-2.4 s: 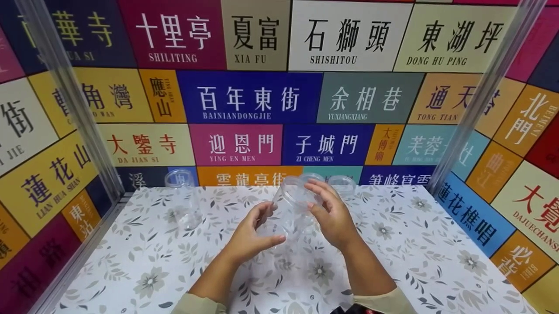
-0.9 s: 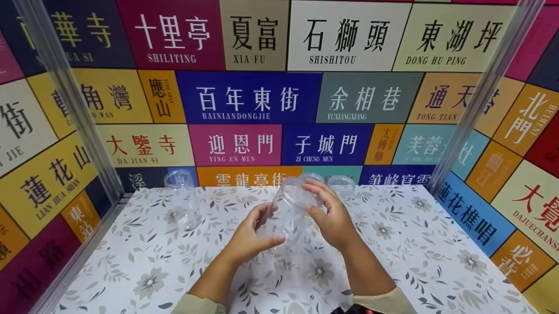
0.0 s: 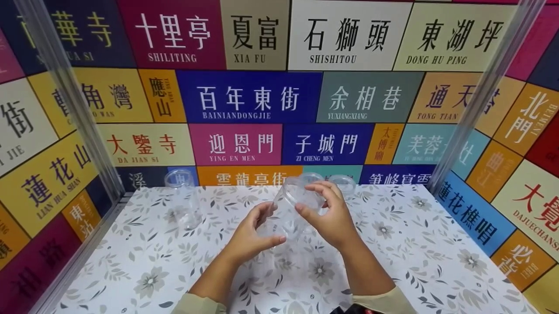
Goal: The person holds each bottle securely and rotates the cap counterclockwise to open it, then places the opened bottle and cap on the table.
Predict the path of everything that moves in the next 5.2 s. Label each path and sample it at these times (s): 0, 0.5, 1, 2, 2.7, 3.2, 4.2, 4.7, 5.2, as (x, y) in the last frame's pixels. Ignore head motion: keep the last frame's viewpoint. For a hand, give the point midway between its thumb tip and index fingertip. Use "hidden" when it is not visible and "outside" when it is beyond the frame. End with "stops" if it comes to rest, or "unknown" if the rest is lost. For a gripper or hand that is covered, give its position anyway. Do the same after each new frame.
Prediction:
wide clear plastic bottle: (284, 219) (284, 219) (284, 219) (283, 219) (271, 208) (247, 204) (224, 201) stops
wide clear screw cap: (301, 194) (301, 194) (301, 194) (304, 197) (331, 190) (363, 190) (398, 209) (396, 216) (391, 219)
left hand: (284, 215) (285, 215) (284, 215) (285, 219) (270, 208) (247, 204) (225, 203) (222, 205) (219, 207)
right hand: (306, 193) (308, 193) (309, 190) (308, 190) (334, 180) (364, 180) (403, 198) (403, 207) (399, 209)

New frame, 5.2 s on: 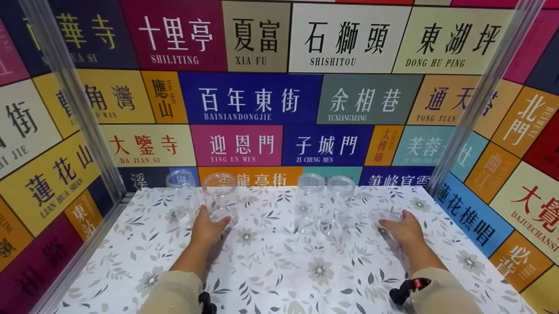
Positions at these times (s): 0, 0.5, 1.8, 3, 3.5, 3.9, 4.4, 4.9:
left hand: (220, 207) (219, 208) (257, 210) (306, 210) (310, 210) (308, 210) (302, 204) (295, 206)
right hand: (398, 210) (397, 209) (380, 190) (363, 176) (357, 175) (353, 175) (346, 174) (336, 175)

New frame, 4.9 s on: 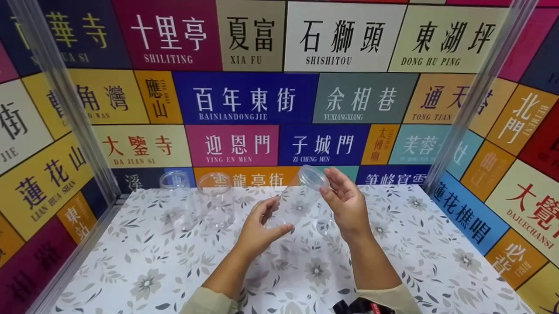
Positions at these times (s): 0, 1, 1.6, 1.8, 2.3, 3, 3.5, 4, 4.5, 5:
small clear screw cap: (314, 178) (319, 188) stops
left hand: (291, 206) (293, 213) (293, 214) stops

